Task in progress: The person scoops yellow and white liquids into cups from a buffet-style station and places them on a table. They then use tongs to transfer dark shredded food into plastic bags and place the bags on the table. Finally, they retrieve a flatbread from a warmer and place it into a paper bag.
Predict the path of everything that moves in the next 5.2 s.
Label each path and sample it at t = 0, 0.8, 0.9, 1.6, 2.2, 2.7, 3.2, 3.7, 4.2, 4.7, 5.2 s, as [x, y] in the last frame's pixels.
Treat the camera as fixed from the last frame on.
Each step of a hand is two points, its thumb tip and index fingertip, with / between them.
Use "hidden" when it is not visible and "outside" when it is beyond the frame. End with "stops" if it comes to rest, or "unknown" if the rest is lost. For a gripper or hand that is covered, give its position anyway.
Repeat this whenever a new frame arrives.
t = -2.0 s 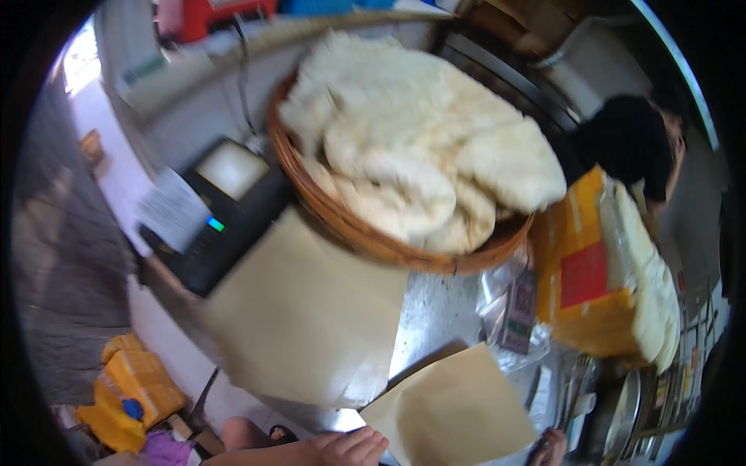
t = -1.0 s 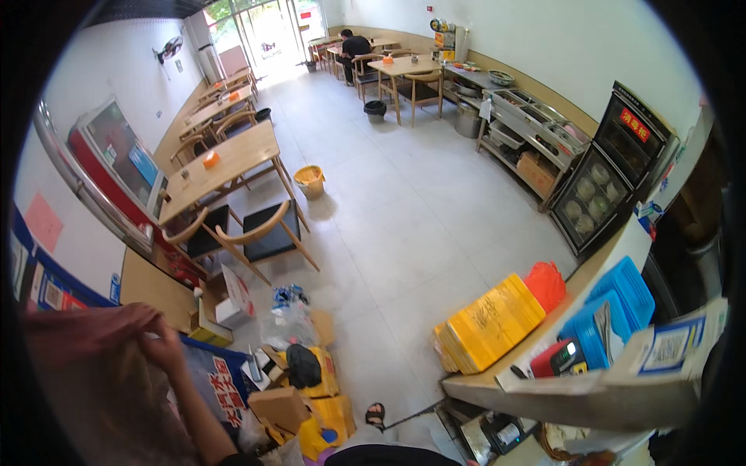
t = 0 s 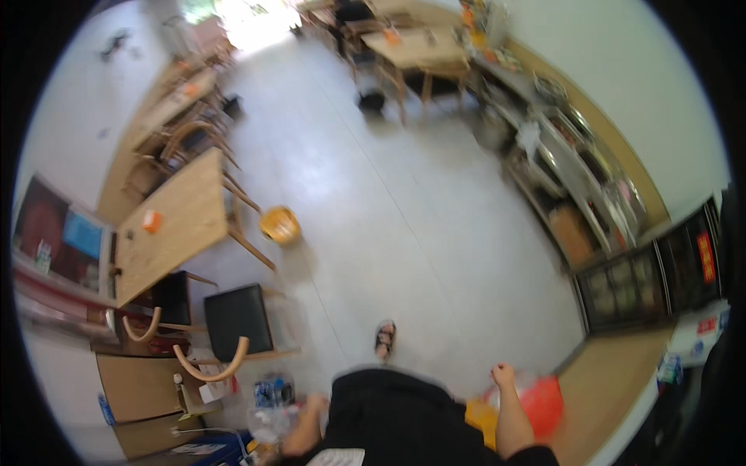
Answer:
clear plastic cup: hidden hidden hidden hidden hidden outside outside [516, 45] [526, 60] [524, 57] [532, 75]
clear plastic cup: hidden hidden hidden hidden hidden hidden outside [518, 36] [550, 77] stops
left hand: [327, 396]/[325, 397] [372, 233]/[367, 240] [373, 230]/[369, 237] [461, 54]/[461, 56] outside outside outside [513, 44]/[516, 49] [528, 60]/[527, 62] [526, 60]/[525, 59] [533, 73]/[534, 78]
right hand: [493, 364]/[492, 371] [504, 126]/[503, 128] [504, 114]/[503, 116] [521, 117]/[519, 118] [527, 73]/[526, 77] [529, 86]/[528, 90] [531, 48]/[531, 49] [517, 42]/[516, 44] [550, 87]/[550, 88] [545, 95]/[545, 90] [573, 129]/[576, 129]

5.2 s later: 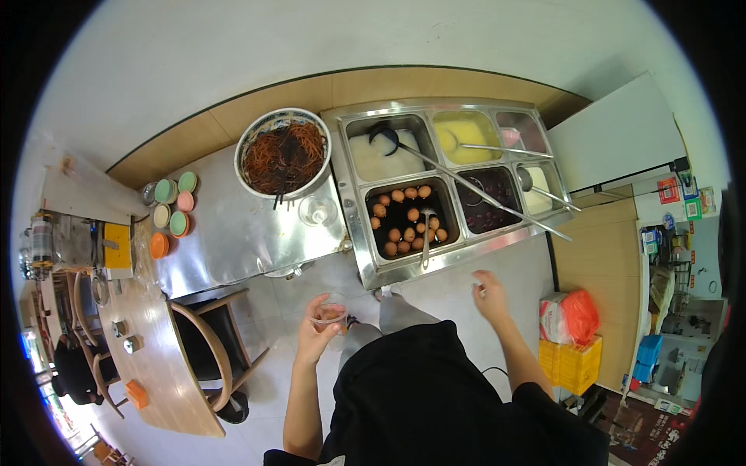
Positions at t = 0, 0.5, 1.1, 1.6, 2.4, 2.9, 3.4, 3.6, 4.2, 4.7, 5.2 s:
clear plastic cup: [330, 312] [377, 277] [469, 245] [464, 180] [492, 118] [494, 116] [493, 121] [493, 120] [471, 128] [498, 120] [509, 120]
long-handled steel ladle: [490, 148] [490, 149] [503, 158] [499, 162] [554, 146] [555, 139] [564, 132] [567, 137] [510, 160] [556, 142] [566, 142]
left hand: [339, 324]/[326, 295] [388, 280]/[365, 271] [482, 249]/[452, 237] [481, 189]/[455, 172] [503, 128]/[482, 108] [503, 129]/[480, 110] [506, 130]/[481, 109] [504, 129]/[480, 109] [484, 136]/[459, 117] [510, 129]/[486, 107] [521, 130]/[497, 107]
right hand: [475, 285]/[474, 274] [524, 164]/[523, 154] [532, 201]/[528, 188] [521, 194]/[515, 192] [589, 210]/[581, 198] [590, 217]/[588, 198] [597, 218]/[594, 199] [599, 209]/[589, 196] [534, 201]/[527, 193] [589, 221]/[585, 203] [599, 212]/[589, 200]

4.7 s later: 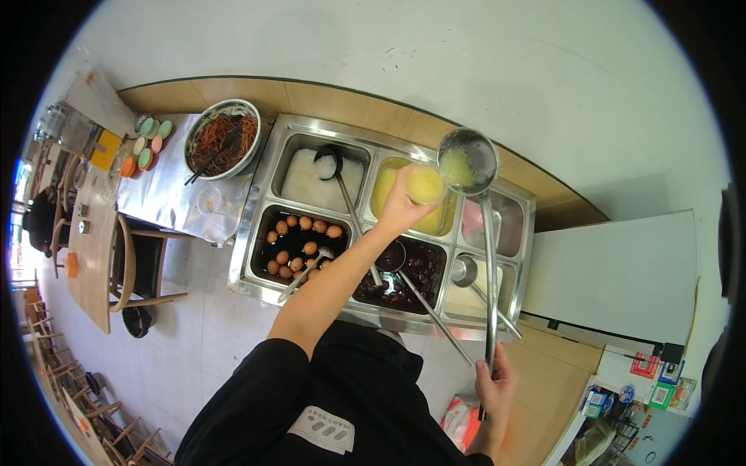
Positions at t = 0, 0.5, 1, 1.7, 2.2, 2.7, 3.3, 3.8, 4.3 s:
clear plastic cup: [424, 185] [434, 190] [335, 222] [117, 295] [71, 291] [52, 195] [83, 173] stops
long-handled steel ladle: [490, 245] [502, 248] [433, 227] [428, 210] stops
left hand: [438, 203]/[417, 165] [448, 209]/[427, 169] [367, 246]/[315, 198] [133, 308]/[100, 282] [83, 286]/[70, 278] [118, 313]/[114, 316] [169, 364]/[177, 370] [146, 352]/[150, 357] [157, 357]/[163, 362]
right hand: [479, 363]/[492, 339] [501, 361]/[499, 338] [441, 267]/[441, 266] [116, 335]/[85, 282] [72, 302]/[53, 286] [55, 197]/[45, 189] [84, 178]/[81, 165] [79, 188]/[81, 181] [73, 146]/[75, 155]

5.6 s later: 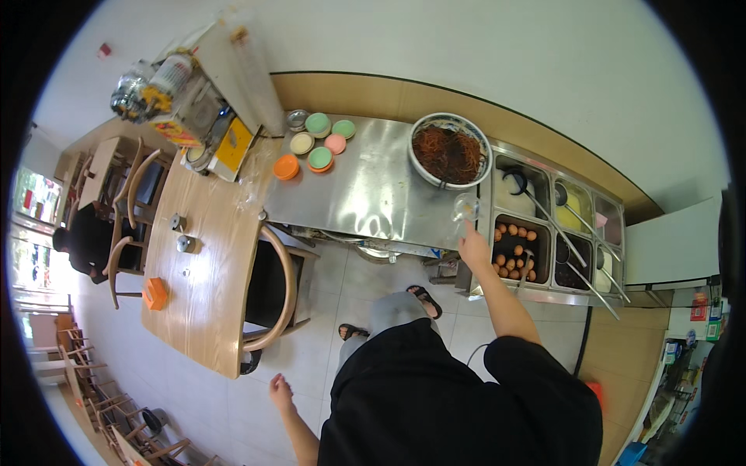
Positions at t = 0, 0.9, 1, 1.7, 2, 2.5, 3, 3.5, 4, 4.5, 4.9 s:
clear plastic cup: [465, 210] [545, 325] [552, 332] [597, 314] [612, 313] [621, 290] [611, 278] [625, 270] stops
long-handled steel ladle: [613, 283] [613, 283] [613, 283] [600, 277] [607, 288] [608, 286] [629, 303] [651, 299] stops
left hand: [282, 377]/[282, 374] [545, 347]/[539, 314] [553, 351]/[550, 319] [602, 324]/[595, 306] [617, 319]/[608, 303] [623, 301]/[619, 281] [614, 288]/[611, 269] [626, 279]/[625, 260] [630, 282]/[628, 263] stops
right hand: [463, 239]/[467, 224] [556, 344]/[553, 333] [571, 342]/[569, 329] [610, 291]/[610, 287] [611, 305]/[607, 303] [611, 307]/[609, 300] [631, 325]/[628, 322] [654, 327]/[650, 318] [655, 325]/[653, 316] stops

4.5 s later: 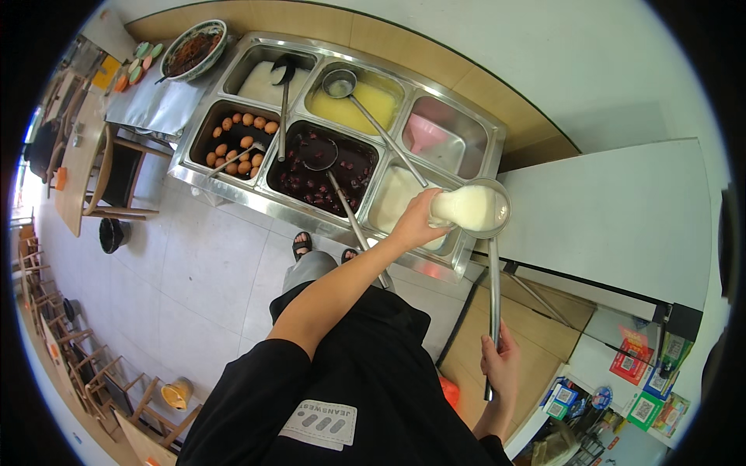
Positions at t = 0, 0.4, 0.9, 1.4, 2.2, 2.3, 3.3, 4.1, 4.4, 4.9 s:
clear plastic cup: [444, 209] [441, 208] [437, 202] [414, 190] [83, 220] [79, 221] [38, 171] [68, 141] [78, 141] [81, 142]
long-handled steel ladle: [494, 275] [494, 271] [494, 263] [483, 258] [435, 240] [432, 242] hidden hidden hidden hidden
left hand: [448, 230]/[441, 190] [448, 230]/[439, 190] [447, 223]/[438, 184] [428, 213]/[406, 164] [133, 216]/[115, 188] [127, 215]/[110, 189] [58, 164]/[51, 164] [80, 142]/[79, 139] [89, 143]/[86, 141] [90, 147]/[86, 143]
right hand: [484, 338]/[494, 317] [484, 338]/[497, 315] [488, 337]/[502, 313] [472, 308]/[481, 290] [464, 254]/[487, 247] [461, 246]/[482, 237] [58, 146]/[60, 149] [83, 129]/[87, 131] [94, 131]/[96, 133] [95, 129]/[98, 132]

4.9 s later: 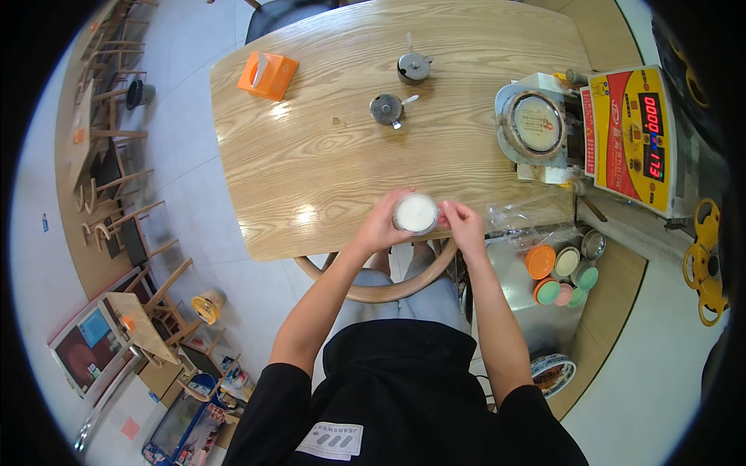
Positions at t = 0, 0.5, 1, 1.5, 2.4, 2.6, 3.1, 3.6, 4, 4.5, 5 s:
clear plastic cup: [537, 123] [525, 123] [524, 121] [335, 234] stops
clear plastic cup: [415, 214] [420, 216] [420, 216] [412, 214] [519, 182] [575, 148] [538, 120] [535, 124] [539, 126] [549, 135] [549, 135]
left hand: [412, 228]/[410, 190] [499, 165]/[511, 124] [514, 141]/[526, 90] [356, 235]/[336, 209] [366, 252]/[347, 225] [360, 251]/[346, 224] [330, 306]/[313, 287] [318, 340]/[294, 326] [315, 327]/[292, 311] [305, 314]/[290, 302] [296, 327]/[290, 320]
right hand: [448, 203]/[442, 200] [528, 145]/[517, 124] [478, 182]/[481, 162] [415, 232]/[419, 192] [524, 206]/[572, 125] [569, 168]/[615, 106] [525, 132]/[555, 100] [521, 138]/[551, 114] [534, 142]/[561, 128] [625, 120]/[591, 104] [551, 172]/[540, 162]

